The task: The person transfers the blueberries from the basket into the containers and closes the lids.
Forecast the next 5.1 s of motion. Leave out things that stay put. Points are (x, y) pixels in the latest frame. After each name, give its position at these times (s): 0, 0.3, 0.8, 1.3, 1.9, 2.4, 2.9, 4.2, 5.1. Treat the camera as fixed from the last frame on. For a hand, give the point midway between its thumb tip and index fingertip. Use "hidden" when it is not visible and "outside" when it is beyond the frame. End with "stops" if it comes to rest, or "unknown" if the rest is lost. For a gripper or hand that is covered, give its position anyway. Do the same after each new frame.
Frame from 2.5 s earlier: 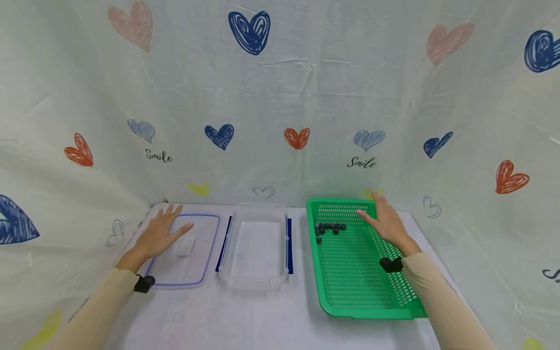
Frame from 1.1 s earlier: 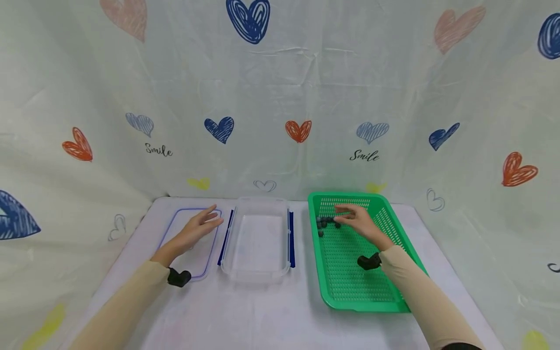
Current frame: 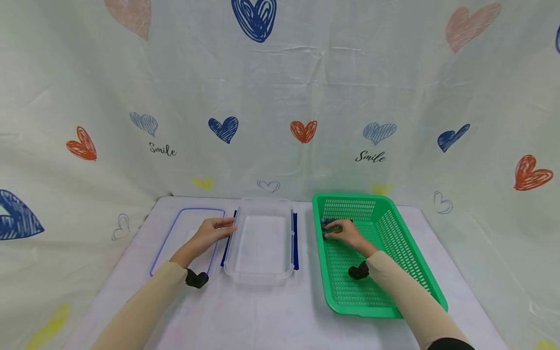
blueberry: (325, 234) (325, 234) (327, 230) (330, 215) (323, 202) (303, 201) (290, 205) (263, 217) (263, 217)
right hand: (324, 235) (323, 236) (326, 231) (330, 216) (321, 203) (302, 202) (288, 205) (316, 201) (336, 215)

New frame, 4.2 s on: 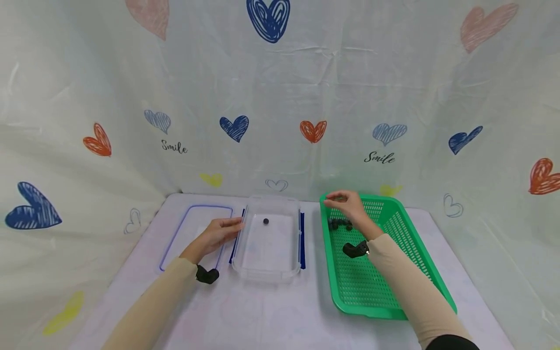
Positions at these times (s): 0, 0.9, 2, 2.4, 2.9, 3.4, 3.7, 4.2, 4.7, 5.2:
blueberry: (349, 227) (349, 227) (349, 227) (349, 227) (350, 223) (352, 213) (351, 209) (337, 206) (323, 206) (303, 205)
right hand: (324, 201) (344, 216) (348, 228) (348, 228) (350, 224) (353, 215) (352, 211) (339, 207) (324, 205) (306, 204)

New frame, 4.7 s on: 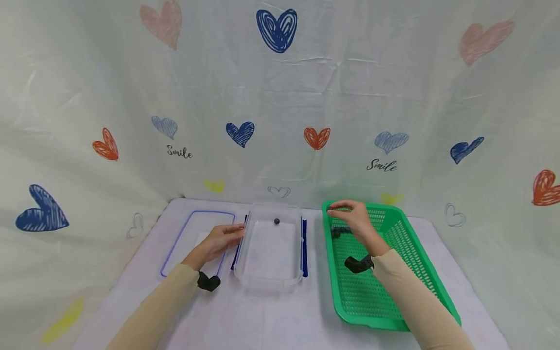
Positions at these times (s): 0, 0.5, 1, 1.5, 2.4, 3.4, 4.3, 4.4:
blueberry: (329, 209) (310, 208) (297, 208) (273, 236) stops
right hand: (328, 210) (309, 209) (295, 210) (289, 211) (324, 204) (352, 214) (361, 224) (361, 225)

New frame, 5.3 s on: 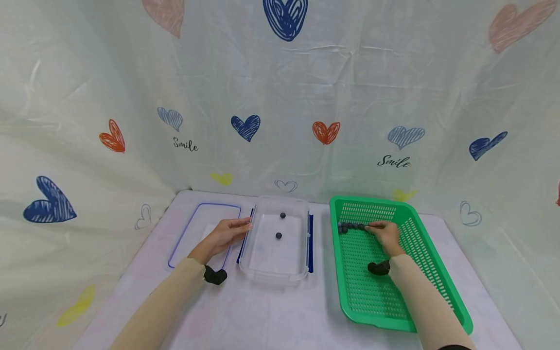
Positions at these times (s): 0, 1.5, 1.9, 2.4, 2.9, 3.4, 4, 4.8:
blueberry: (367, 227) (374, 218) (373, 214) (362, 208) (347, 204) (330, 203) (310, 207) (297, 216)
right hand: (367, 228) (374, 218) (373, 215) (363, 209) (346, 205) (328, 204) (307, 208) (295, 217)

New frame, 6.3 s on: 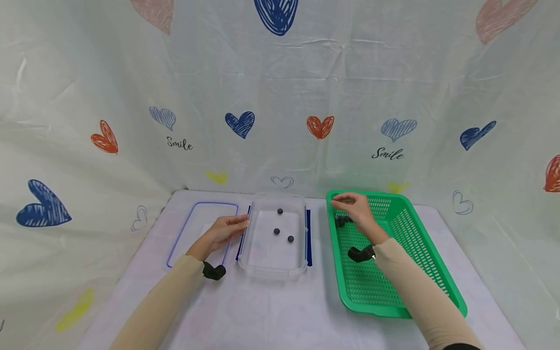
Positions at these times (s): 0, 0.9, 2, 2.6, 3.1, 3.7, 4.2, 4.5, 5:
blueberry: (341, 225) (341, 225) (341, 225) (341, 223) (344, 221) (349, 216) (346, 213) (335, 211) (312, 210)
right hand: (331, 201) (344, 212) (342, 223) (341, 224) (344, 222) (349, 217) (345, 213) (334, 212) (311, 211)

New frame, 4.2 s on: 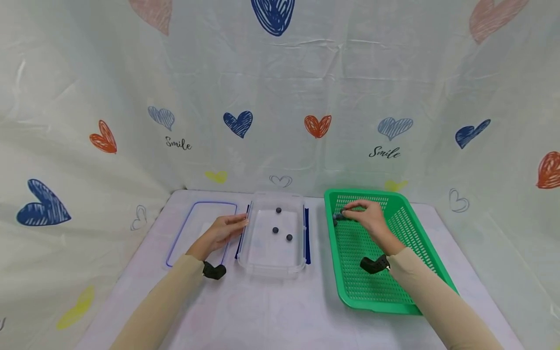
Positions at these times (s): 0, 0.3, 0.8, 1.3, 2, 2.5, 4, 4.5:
blueberry: (344, 211) (333, 209) (310, 208) (299, 211) (284, 219) (293, 242) stops
right hand: (343, 211) (332, 210) (309, 210) (298, 211) (283, 221) (283, 221) (334, 204) (345, 205)

